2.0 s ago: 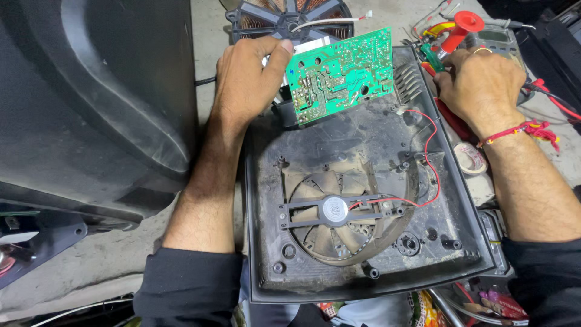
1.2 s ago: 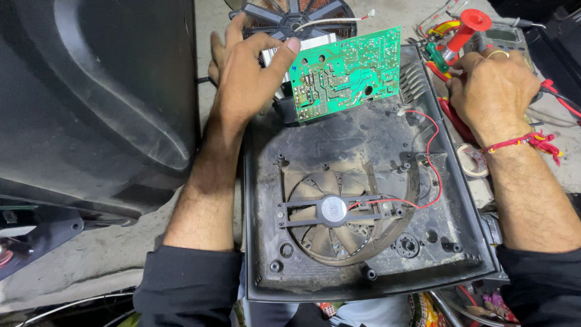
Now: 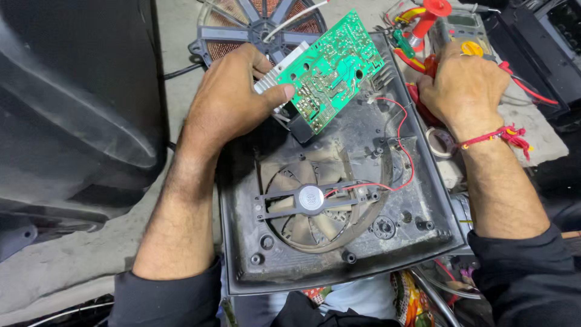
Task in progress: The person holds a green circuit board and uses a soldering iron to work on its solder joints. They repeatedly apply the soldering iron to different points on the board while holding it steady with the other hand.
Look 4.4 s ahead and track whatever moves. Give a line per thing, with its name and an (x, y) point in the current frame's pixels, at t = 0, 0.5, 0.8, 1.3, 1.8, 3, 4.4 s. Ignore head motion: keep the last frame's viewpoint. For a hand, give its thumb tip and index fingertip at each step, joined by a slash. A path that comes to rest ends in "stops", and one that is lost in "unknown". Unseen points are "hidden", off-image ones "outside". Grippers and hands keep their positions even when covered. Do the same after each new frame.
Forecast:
red-handled screwdriver: (427, 80) (532, 50) (480, 88) (433, 90) (453, 85) (430, 76) outside
left hand: (288, 93)/(264, 76) (292, 102)/(295, 68) (290, 105)/(290, 66) (293, 108)/(296, 65) (294, 107)/(298, 61) (293, 100)/(302, 49) (328, 55)/(305, 46)
right hand: (411, 76)/(453, 63) (507, 95)/(538, 70) (479, 134)/(505, 107) (480, 127)/(512, 102) (510, 113)/(551, 92) (436, 113)/(434, 44) (313, 16)/(321, 13)

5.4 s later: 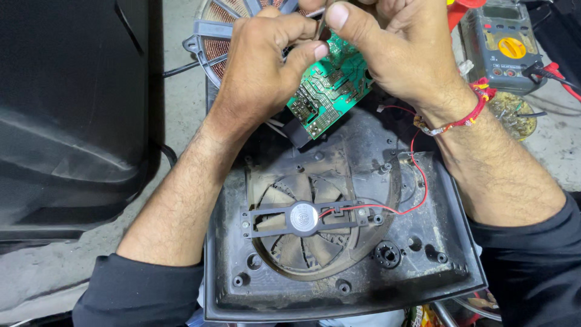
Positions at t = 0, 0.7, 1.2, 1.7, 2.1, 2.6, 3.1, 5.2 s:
green circuit board with heatsink: (331, 82) (329, 79) (328, 83) (327, 81) (324, 75) (313, 82) (315, 90) (312, 89)
red-handled screwdriver: (325, 16) outside (333, 1) outside (333, 20) outside (343, 9) hidden
left hand: (325, 49)/(324, 30) (325, 51)/(326, 34) (323, 59)/(313, 44) (320, 59)/(302, 49) (289, 36)/(300, 20) (275, 41)/(288, 26) (293, 76)/(290, 60) (287, 59)/(279, 44)
right hand: (332, 21)/(326, 7) (328, 21)/(327, 1) (321, 23)/(321, 8) (322, 16)/(330, 8) outside (316, 30)/(332, 11) (299, 49)/(309, 31) (289, 43)/(294, 33)

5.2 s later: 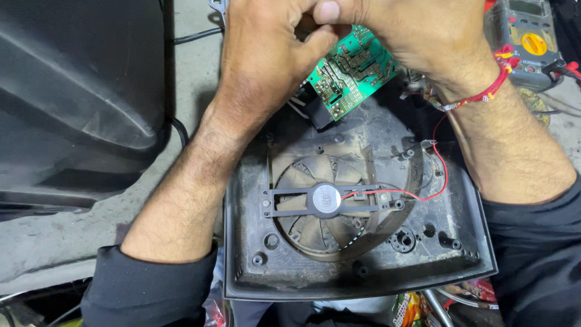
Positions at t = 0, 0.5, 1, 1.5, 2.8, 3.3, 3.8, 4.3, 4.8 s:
green circuit board with heatsink: (356, 64) (364, 67) (360, 73) (364, 81) (356, 81) (371, 66) (387, 58) (373, 63) (367, 75)
red-handled screwdriver: hidden hidden hidden outside hidden hidden hidden outside (340, 17)
left hand: (333, 29)/(328, 11) (335, 42)/(326, 33) (337, 47)/(334, 32) (339, 44)/(343, 35) (330, 45)/(329, 38) (301, 103)/(304, 43) (334, 62)/(340, 14) (343, 39)/(335, 29) (339, 49)/(343, 33)

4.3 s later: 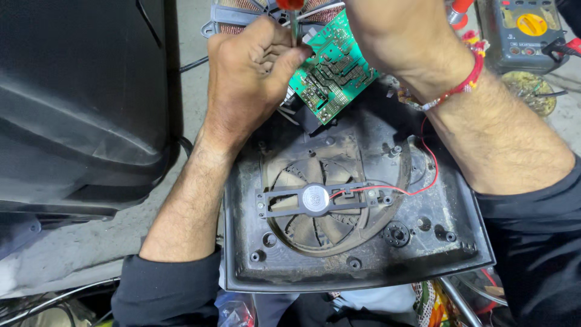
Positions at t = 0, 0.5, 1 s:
green circuit board with heatsink: (338, 65) (334, 77) (328, 90)
red-handled screwdriver: (291, 5) (293, 28) (277, 5)
left hand: (305, 47)/(295, 38) (302, 56)/(304, 41) (303, 54)/(286, 49)
right hand: (283, 14)/(293, 9) (283, 6)/(271, 6) (279, 28)/(268, 19)

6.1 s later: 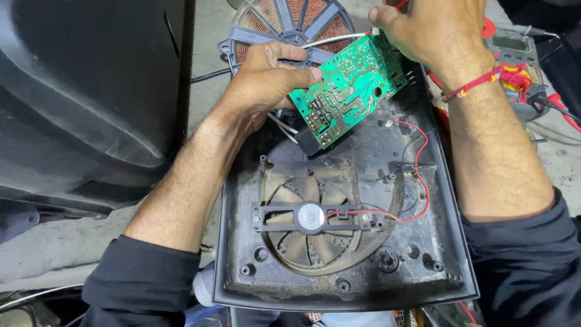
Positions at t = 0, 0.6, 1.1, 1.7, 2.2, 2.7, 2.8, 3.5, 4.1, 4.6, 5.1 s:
green circuit board with heatsink: (350, 88) (343, 100) (329, 105) (336, 100) (332, 106) (321, 101) (321, 98) (322, 97) (308, 99) (309, 100) (319, 97)
left hand: (317, 73)/(301, 54) (312, 73)/(294, 50) (311, 71)/(288, 54) (308, 71)/(292, 52) (312, 71)/(300, 49) (302, 72)/(290, 49) (302, 72)/(289, 48) (298, 72)/(286, 42) (288, 74)/(278, 35) (290, 75)/(286, 40) (296, 77)/(294, 44)

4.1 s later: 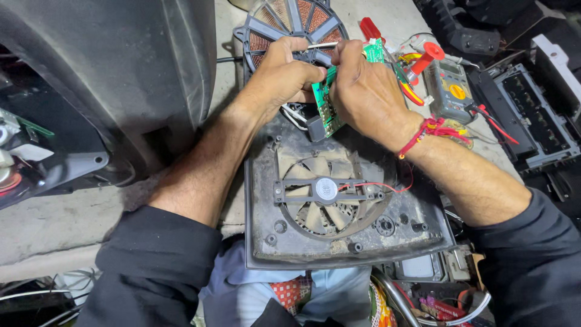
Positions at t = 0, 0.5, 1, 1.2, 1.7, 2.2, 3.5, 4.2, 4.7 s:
green circuit board with heatsink: (330, 95) (332, 96) (339, 95) (337, 97) (350, 89) (352, 92) (363, 94) (350, 95) (342, 93)
left hand: (322, 72)/(308, 44) (324, 72)/(315, 49) (325, 76)/(320, 52) (326, 79)/(313, 47) (329, 77)/(315, 45) (333, 80)/(326, 53) (332, 93)/(332, 80) (328, 91)/(326, 75) (325, 93)/(330, 85)
right hand: (338, 75)/(342, 55) (337, 76)/(346, 53) (338, 77)/(348, 57) (340, 78)/(344, 63) (359, 72)/(379, 53) (350, 76)/(372, 60) (353, 97)/(365, 90) (346, 96)/(361, 77) (344, 105)/(351, 86)

